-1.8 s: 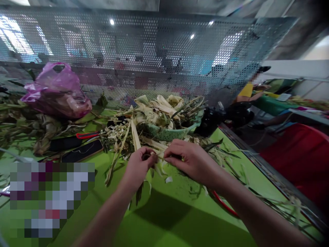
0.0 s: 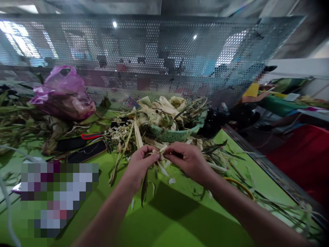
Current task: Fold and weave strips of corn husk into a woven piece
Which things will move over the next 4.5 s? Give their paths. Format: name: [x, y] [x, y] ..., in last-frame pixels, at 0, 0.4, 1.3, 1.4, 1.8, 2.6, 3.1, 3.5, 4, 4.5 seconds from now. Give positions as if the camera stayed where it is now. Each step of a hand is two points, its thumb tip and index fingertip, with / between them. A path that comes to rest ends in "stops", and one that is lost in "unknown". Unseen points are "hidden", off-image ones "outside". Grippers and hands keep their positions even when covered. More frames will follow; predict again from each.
woven corn husk piece: [159, 158] [159, 159] [157, 158] [158, 160] [164, 162] [156, 157] [161, 157] [164, 151] [159, 157] [159, 159]
left hand: [161, 154]/[157, 153] [159, 161]/[161, 160] [158, 155]/[156, 155] [158, 158]/[158, 157] [165, 165]/[166, 163] [157, 153]/[156, 151] [159, 160]/[162, 150] [161, 157]/[162, 148] [156, 151]/[153, 153] [157, 153]/[156, 155]
right hand: [166, 155]/[165, 156] [166, 162]/[164, 163] [167, 161]/[163, 162] [167, 162]/[165, 167] [168, 154]/[167, 155] [166, 160]/[160, 159] [162, 154]/[162, 153] [165, 151]/[165, 151] [164, 153]/[164, 153] [165, 158]/[165, 159]

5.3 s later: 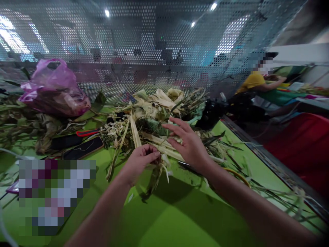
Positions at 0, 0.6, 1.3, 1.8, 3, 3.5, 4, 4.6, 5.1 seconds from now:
woven corn husk piece: [161, 163] [159, 159] [157, 158] [157, 155] [157, 156] [157, 155] [156, 151] [156, 150] [155, 154]
left hand: [162, 153]/[158, 154] [160, 151]/[155, 152] [156, 155]/[154, 151] [152, 152]/[156, 150] [155, 150]/[156, 149] [155, 149]/[154, 147] [151, 146]/[149, 147] [154, 146]/[152, 147] [151, 147]/[150, 148]
right hand: [170, 138]/[163, 131] [164, 150]/[162, 152] [162, 155]/[160, 154] [161, 155]/[159, 152] [159, 152]/[156, 148] [162, 151]/[161, 150] [164, 148]/[163, 146] [159, 146]/[163, 150] [160, 150]/[162, 153]

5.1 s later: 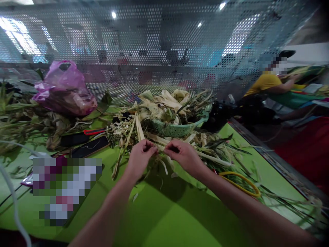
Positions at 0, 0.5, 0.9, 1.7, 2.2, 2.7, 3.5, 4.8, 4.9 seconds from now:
woven corn husk piece: [160, 154] [165, 160] [167, 157] [163, 158] [162, 159] [165, 158] [163, 156] [160, 151] [160, 151]
left hand: [157, 148]/[155, 149] [165, 156]/[164, 155] [165, 153]/[163, 153] [161, 151]/[159, 151] [162, 152]/[161, 152] [163, 156]/[159, 150] [159, 153]/[161, 154] [155, 146]/[155, 148] [155, 145]/[154, 146]
right hand: [165, 151]/[167, 154] [164, 151]/[166, 153] [170, 156]/[162, 147] [167, 152]/[166, 151] [167, 154]/[165, 156] [166, 152]/[166, 154] [166, 151]/[166, 153] [169, 152]/[167, 153] [170, 151]/[168, 153]

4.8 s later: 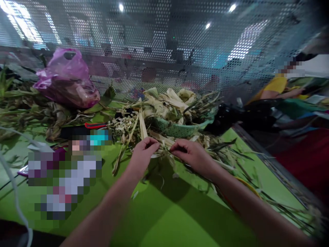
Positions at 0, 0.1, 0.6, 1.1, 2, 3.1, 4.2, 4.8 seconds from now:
woven corn husk piece: [164, 150] [164, 150] [163, 149] [171, 152] [168, 147] [172, 154] [164, 149] [162, 146]
scissors with red and yellow handles: [240, 180] [240, 180] [240, 180] [240, 180] [240, 180] [240, 180] [221, 182] [229, 182]
left hand: [160, 144]/[160, 146] [159, 143]/[159, 144] [157, 140]/[156, 143] [164, 143]/[165, 148] [165, 146]/[165, 144] [173, 154]/[173, 152] [163, 146]/[162, 146] [160, 143]/[161, 144]
right hand: [173, 151]/[171, 152] [174, 151]/[172, 153] [173, 148]/[173, 150] [176, 143]/[177, 143] [189, 142]/[186, 141] [175, 148]/[176, 148] [230, 185]/[218, 175] [246, 195]/[229, 172]

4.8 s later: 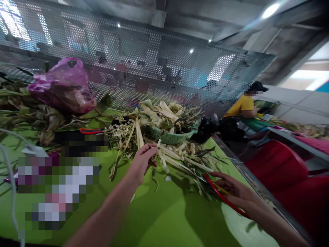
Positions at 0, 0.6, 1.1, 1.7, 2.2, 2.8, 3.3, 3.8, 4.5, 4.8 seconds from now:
woven corn husk piece: [158, 151] [157, 151] [158, 150] [159, 151] [160, 152] [160, 152] [157, 149] [164, 151] [170, 155] [169, 156]
scissors with red and yellow handles: [210, 181] [204, 178] [194, 175] [185, 172] [183, 169] [188, 170] [188, 183] stops
left hand: [157, 149]/[157, 149] [157, 148]/[156, 148] [158, 148]/[157, 148] [159, 148]/[157, 149] [160, 151]/[160, 152] [160, 150]/[159, 152] [155, 150]/[157, 142] [164, 155]/[161, 150] [173, 164]/[171, 149] [169, 156]/[169, 156]
right hand: [222, 191]/[210, 174] [205, 186]/[191, 173] unknown

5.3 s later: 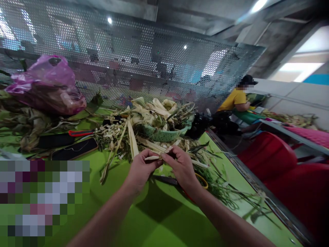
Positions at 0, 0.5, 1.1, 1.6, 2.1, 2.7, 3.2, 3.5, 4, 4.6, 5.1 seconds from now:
woven corn husk piece: [160, 158] [159, 155] [149, 153] [144, 152] [143, 150] [144, 149] [145, 149] [146, 151] [153, 151] [162, 156] [167, 158]
scissors with red and yellow handles: [177, 183] [177, 183] [181, 181] [180, 181] [186, 171] [171, 166] [171, 165] [174, 162] [183, 155] [177, 155] [190, 149]
left hand: [164, 162]/[157, 160] [163, 158]/[161, 154] [152, 150]/[150, 149] [149, 148]/[146, 148] [146, 146]/[144, 147] [148, 147]/[146, 149] [148, 147]/[146, 149] [147, 146]/[149, 150] [155, 152]/[158, 154] [156, 158]/[158, 152] [165, 162]/[162, 151]
right hand: [163, 153]/[168, 159] [162, 154]/[164, 159] [199, 189]/[182, 174] [202, 193]/[182, 175] [188, 187]/[180, 162] [168, 176]/[163, 161] [167, 174]/[162, 163] [171, 169]/[166, 159] [179, 163]/[174, 153] [168, 164]/[171, 148] [177, 154]/[179, 142]

